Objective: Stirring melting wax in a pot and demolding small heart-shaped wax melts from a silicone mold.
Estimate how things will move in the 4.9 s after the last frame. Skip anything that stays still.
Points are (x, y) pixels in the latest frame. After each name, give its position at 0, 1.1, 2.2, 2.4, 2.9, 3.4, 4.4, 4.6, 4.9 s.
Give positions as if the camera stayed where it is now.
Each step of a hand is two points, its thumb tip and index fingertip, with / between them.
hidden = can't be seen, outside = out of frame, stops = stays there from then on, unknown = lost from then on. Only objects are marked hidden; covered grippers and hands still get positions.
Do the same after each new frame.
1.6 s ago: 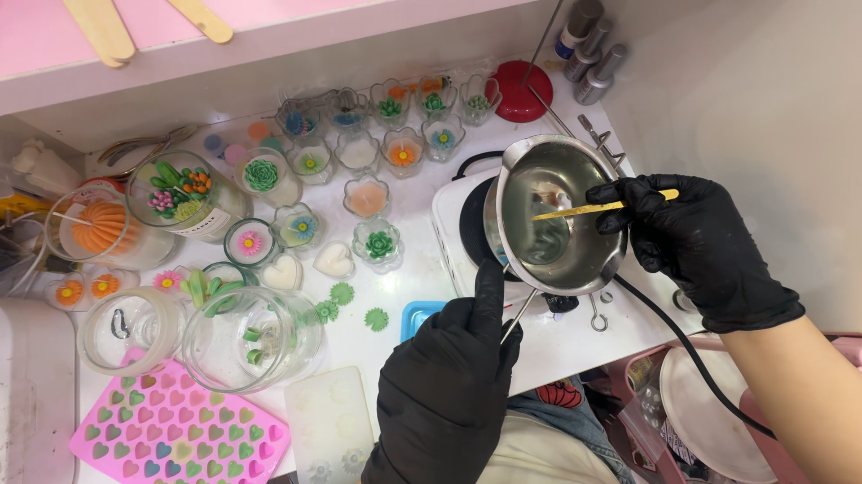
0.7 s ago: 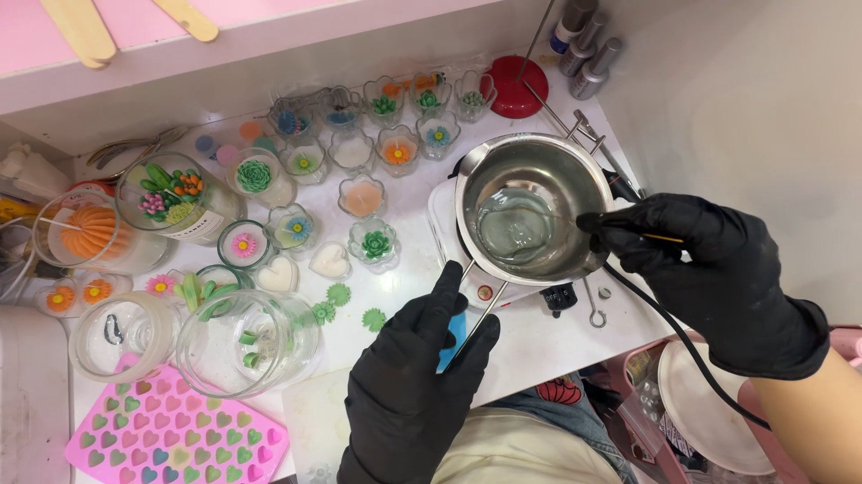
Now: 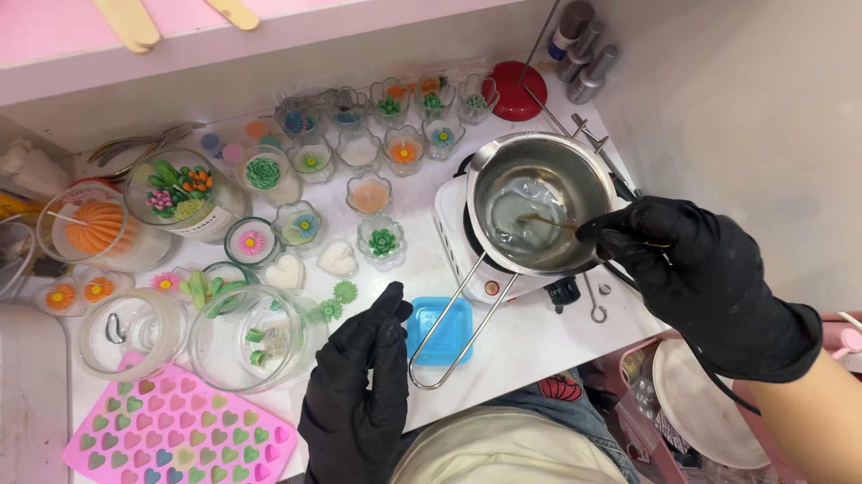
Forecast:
long gold stirring spoon: (593, 231) (600, 219) (586, 207) (627, 207) (624, 204) (586, 223) (580, 216) stops
left hand: (391, 339)/(391, 295) (458, 387)/(414, 314) (452, 380)/(417, 316) stops
right hand: (606, 244)/(597, 226) (623, 216)/(633, 208) (623, 203)/(621, 187) (665, 191)/(654, 189) (663, 196)/(656, 189) (603, 214)/(603, 204) (605, 212)/(593, 205) (599, 214)/(586, 205) (615, 221)/(593, 206)

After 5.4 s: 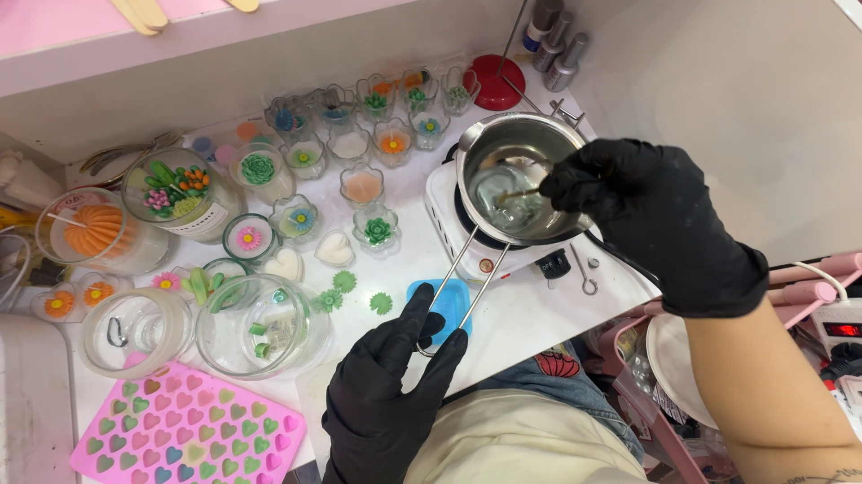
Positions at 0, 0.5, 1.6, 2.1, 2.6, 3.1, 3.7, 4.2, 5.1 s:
steel melting pot with wire handle: (527, 179) (525, 176) (530, 177) (528, 177) (529, 177) (528, 177) (529, 178) (537, 177) (550, 191)
long gold stirring spoon: (550, 187) (555, 185) (570, 188) (563, 182) (547, 179) (546, 168) (581, 158) (603, 179) (603, 179)
left hand: (456, 344)/(424, 285) (455, 341)/(421, 283) (460, 345)/(428, 286) (460, 345)/(428, 288) (460, 344)/(428, 286) (460, 346)/(429, 286) (457, 346)/(425, 288) (444, 353)/(422, 290) (390, 344)/(374, 297)
right hand: (577, 181)/(569, 167) (570, 176)/(570, 166) (585, 176)/(585, 172) (581, 170)/(574, 172) (554, 174)/(545, 165) (551, 163)/(554, 150) (618, 133)/(610, 98) (653, 176)/(644, 160) (772, 147)/(804, 134)

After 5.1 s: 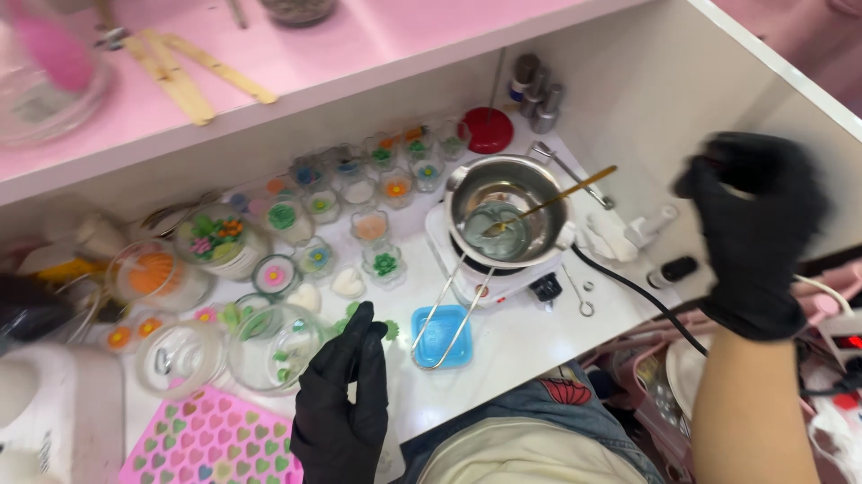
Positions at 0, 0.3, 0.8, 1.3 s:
digital probe thermometer: (734, 186) (643, 249) (327, 398) (311, 401)
left hand: (378, 350)/(363, 309) (368, 358)/(341, 320) (368, 393)/(348, 348) (320, 403)/(334, 348)
right hand: (697, 163)/(720, 150) (600, 255)/(643, 233) (405, 413)/(374, 335) (441, 378)/(373, 368)

